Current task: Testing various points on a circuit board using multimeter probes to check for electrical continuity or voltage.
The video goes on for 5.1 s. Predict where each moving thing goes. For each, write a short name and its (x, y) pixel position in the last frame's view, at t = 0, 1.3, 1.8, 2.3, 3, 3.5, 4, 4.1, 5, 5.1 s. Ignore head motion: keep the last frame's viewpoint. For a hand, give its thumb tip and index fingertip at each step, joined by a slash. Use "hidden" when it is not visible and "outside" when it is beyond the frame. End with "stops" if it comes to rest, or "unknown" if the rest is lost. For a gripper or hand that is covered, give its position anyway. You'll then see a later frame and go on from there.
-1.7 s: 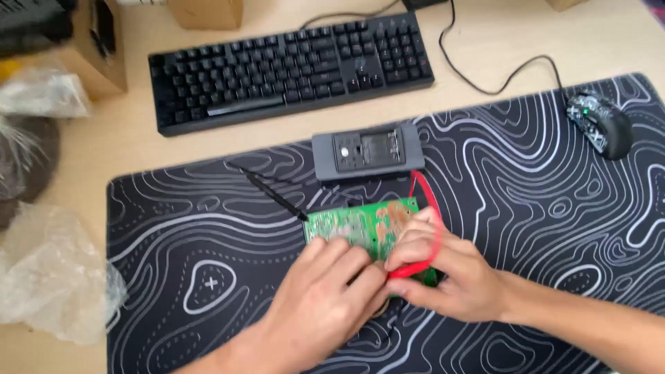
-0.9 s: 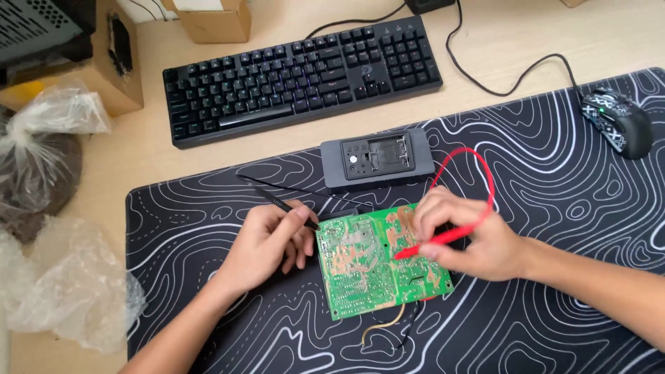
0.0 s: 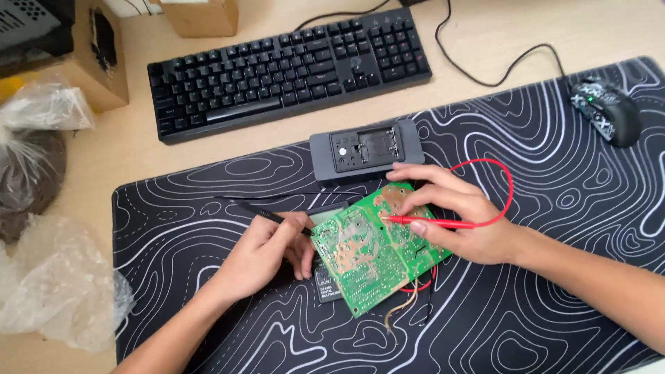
green circuit board: (379, 249) (367, 262) (368, 264) (368, 262) (368, 263) (368, 263) (389, 267) (389, 267) (383, 250) (384, 252)
red multimeter probe: (428, 222) (434, 226) (434, 235) (432, 232) (429, 239) (429, 246) (430, 255) (428, 257) (412, 242) (413, 241)
black multimeter probe: (274, 217) (258, 222) (259, 222) (261, 224) (257, 225) (256, 225) (277, 242) (276, 241) (274, 222) (274, 221)
left hand: (302, 217)/(321, 248) (293, 216)/(303, 247) (294, 215)/(300, 256) (293, 216)/(300, 254) (293, 217)/(303, 252) (294, 217)/(306, 251) (316, 231)/(319, 265) (316, 231)/(317, 266) (311, 213)/(314, 249) (311, 214)/(313, 248)
right hand: (409, 224)/(398, 215) (413, 226)/(401, 221) (414, 235)/(400, 230) (414, 232)/(401, 228) (410, 244)/(396, 238) (409, 250)/(397, 245) (411, 258)/(397, 260) (410, 263)/(397, 260) (393, 246)/(382, 245) (393, 245)/(381, 244)

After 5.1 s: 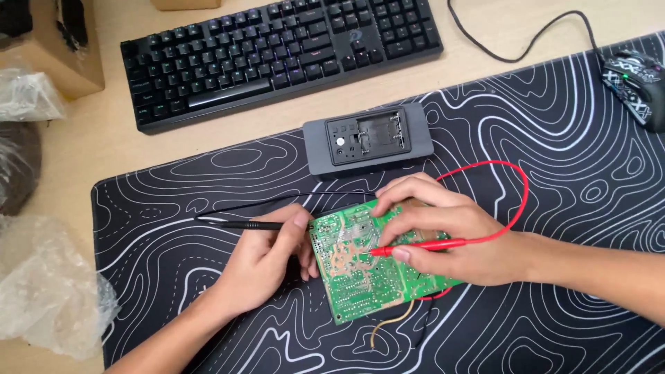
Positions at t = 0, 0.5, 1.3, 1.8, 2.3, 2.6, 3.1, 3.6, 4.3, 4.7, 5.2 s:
red multimeter probe: (418, 247) (421, 244) (420, 245) (420, 256) (425, 260) (423, 265) (425, 266) (422, 261) stops
right hand: (395, 251)/(382, 250) (397, 248)/(384, 246) (395, 249)/(383, 247) (395, 261)/(385, 261) (397, 267)/(390, 267) (399, 277)/(390, 274) (401, 276)/(392, 280) (398, 272)/(389, 271) (397, 266)/(391, 264) (399, 272)/(391, 274) (399, 270)/(392, 271)

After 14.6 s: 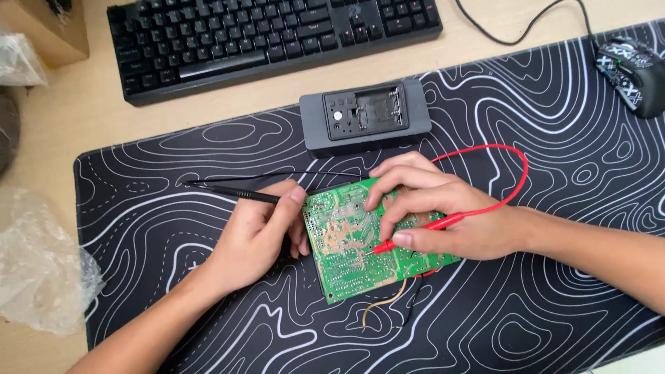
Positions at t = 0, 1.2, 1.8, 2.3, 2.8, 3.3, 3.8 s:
red multimeter probe: (418, 233) (416, 233) (413, 248) (415, 270) (395, 273) (373, 259) (374, 257)
right hand: (394, 238)/(386, 246) (391, 240)/(381, 242) (389, 252)/(374, 249) (386, 262)/(377, 256) (380, 273)/(384, 270) (384, 284)/(380, 269) (385, 282)/(380, 268)

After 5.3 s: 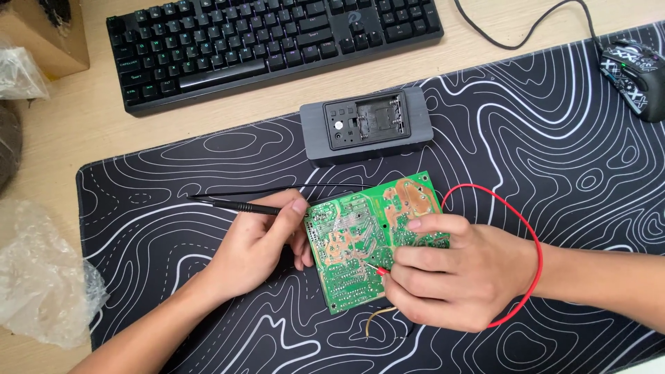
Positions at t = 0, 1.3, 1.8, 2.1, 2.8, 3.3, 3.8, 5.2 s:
green circuit board: (378, 241) (378, 241) (378, 238) (384, 223) (422, 183) (414, 195) (417, 198) (418, 203)
red multimeter probe: (383, 272) (385, 272) (415, 284) (430, 265) (476, 207) (471, 216) stops
black multimeter probe: (253, 209) (253, 207) (253, 205) (260, 202) (301, 169) (294, 174) (296, 172) (297, 167)
left hand: (302, 200)/(303, 242) (303, 201)/(303, 241) (303, 199)/(304, 239) (303, 191)/(309, 228) (345, 158)/(348, 190) (340, 165)/(341, 199) (339, 165)/(340, 201) (340, 164)/(346, 217)
right hand: (396, 294)/(392, 282) (389, 285)/(395, 281) (393, 278)/(387, 275) (404, 265)/(393, 254) (449, 212)/(430, 210) (439, 219)/(424, 218) (441, 225)/(426, 223) (443, 223)/(428, 222)

